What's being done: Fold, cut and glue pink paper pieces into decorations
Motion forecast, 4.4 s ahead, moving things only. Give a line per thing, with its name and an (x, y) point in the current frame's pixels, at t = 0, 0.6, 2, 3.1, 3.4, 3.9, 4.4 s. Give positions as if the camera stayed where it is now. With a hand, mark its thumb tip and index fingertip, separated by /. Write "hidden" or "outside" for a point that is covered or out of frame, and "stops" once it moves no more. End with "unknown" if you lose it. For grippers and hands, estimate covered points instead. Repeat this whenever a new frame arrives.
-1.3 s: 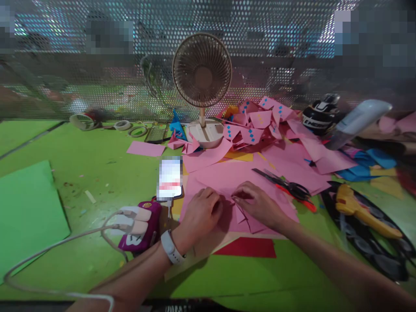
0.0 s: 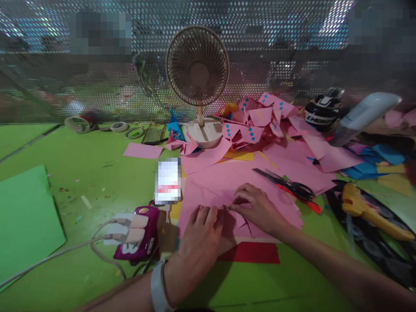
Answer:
folded pink paper piece: (230, 215) (229, 215) (233, 214) (230, 216) (229, 217) (234, 211) (241, 186)
left hand: (216, 229)/(222, 218) (226, 231)/(221, 221) (236, 242)/(223, 219) (226, 223)/(210, 229) (227, 227)/(205, 235) (228, 184)/(218, 197) (248, 189)/(246, 194)
right hand: (230, 206)/(234, 206) (231, 206)/(233, 205) (235, 207)/(230, 198) (233, 209)/(230, 197) (233, 207)/(230, 197) (256, 208)/(254, 208) (256, 198)/(254, 199)

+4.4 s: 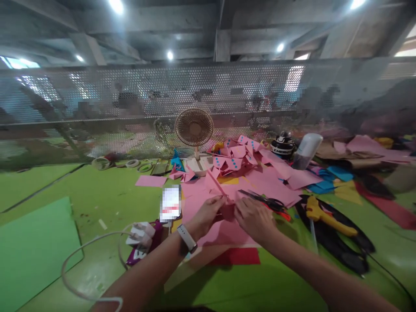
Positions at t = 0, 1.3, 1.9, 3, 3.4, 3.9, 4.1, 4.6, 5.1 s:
folded pink paper piece: (225, 198) (224, 207) (221, 196) (223, 201) stops
left hand: (227, 197)/(229, 203) (228, 203)/(231, 200) (229, 204)/(233, 201) (229, 204)/(233, 209) (229, 205)/(235, 208) (237, 211)/(236, 211) stops
right hand: (237, 207)/(237, 210) (238, 224)/(231, 221) (237, 216)/(236, 218) (239, 211)/(242, 219) (238, 211)/(243, 219) (238, 214)/(244, 222) stops

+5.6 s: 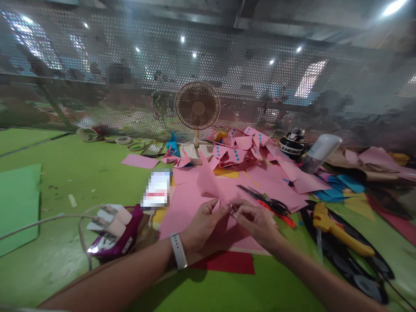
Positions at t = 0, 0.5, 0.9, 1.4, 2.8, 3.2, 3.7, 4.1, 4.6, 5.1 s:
folded pink paper piece: (218, 195) (218, 195) (216, 193) (214, 193) (214, 195) (216, 196) (220, 194) (221, 197) (227, 196) (236, 211)
left hand: (233, 205)/(233, 209) (232, 205)/(229, 214) (229, 203)/(227, 212) (229, 202)/(229, 210) (229, 200)/(229, 206) (229, 201)/(231, 205) (240, 216)/(231, 210) (242, 221)/(232, 205) (238, 221)/(224, 193) (238, 245)/(241, 216)
right hand: (233, 215)/(236, 224) (232, 215)/(237, 225) (236, 210)/(237, 215) (231, 212)/(233, 222) (229, 220)/(228, 230) (235, 211)/(240, 225) (239, 208)/(244, 221) (239, 208)/(246, 222) (242, 204)/(246, 218) (245, 206)/(250, 214)

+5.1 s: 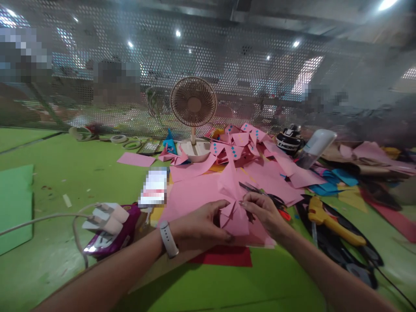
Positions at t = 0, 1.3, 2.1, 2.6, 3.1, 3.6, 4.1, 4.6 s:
folded pink paper piece: (233, 206) (222, 182) (224, 199) (228, 203) (227, 194) stops
left hand: (235, 240)/(238, 211) (204, 174)/(204, 178) (220, 187)/(215, 197) (224, 191)/(218, 202) (225, 192)/(220, 204) (227, 195)/(226, 203) (226, 196)/(230, 205) (233, 206)/(235, 207)
right hand: (241, 202)/(247, 209) (245, 194)/(244, 199) (241, 218)/(224, 209) (236, 228)/(223, 224) (235, 223)/(230, 223) (235, 213)/(236, 219) stops

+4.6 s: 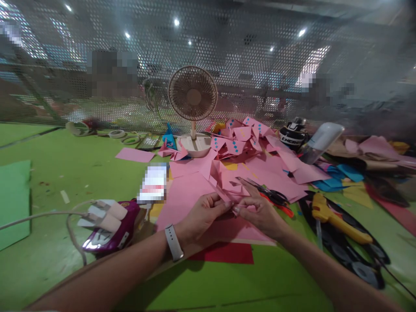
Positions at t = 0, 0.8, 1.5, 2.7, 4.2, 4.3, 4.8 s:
folded pink paper piece: (226, 188) (225, 188) (224, 188) (220, 184) (225, 189) (226, 189) (233, 194)
left hand: (234, 203)/(237, 204) (235, 203)/(237, 205) (233, 201)/(235, 202) (232, 198)/(231, 198) (240, 211)/(240, 218) (240, 211)/(240, 221) (244, 220)/(246, 230)
right hand: (235, 209)/(238, 216) (234, 210)/(237, 216) (233, 210)/(234, 212) (230, 205)/(230, 214) (239, 199)/(245, 218) (239, 200)/(246, 219) (236, 210)/(237, 213)

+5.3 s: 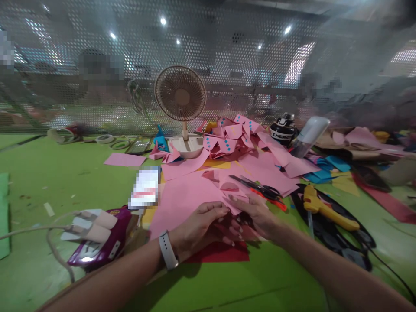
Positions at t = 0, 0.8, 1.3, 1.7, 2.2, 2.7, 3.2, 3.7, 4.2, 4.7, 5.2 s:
folded pink paper piece: (225, 192) (225, 195) (225, 194) (225, 195) (225, 193) (226, 191) (225, 189) (232, 213) (231, 198) (226, 185) (222, 174)
left hand: (230, 210)/(235, 219) (233, 217)/(239, 227) (233, 218)/(241, 228) (236, 215)/(239, 233) (236, 216)/(237, 235) (233, 214)/(234, 226) (226, 198)/(221, 210) (218, 213)/(214, 218) (216, 206)/(219, 205) (202, 189)/(214, 182) (197, 179)/(194, 161)
right hand: (229, 199)/(230, 213) (228, 204)/(235, 225) (228, 206)/(234, 225) unknown

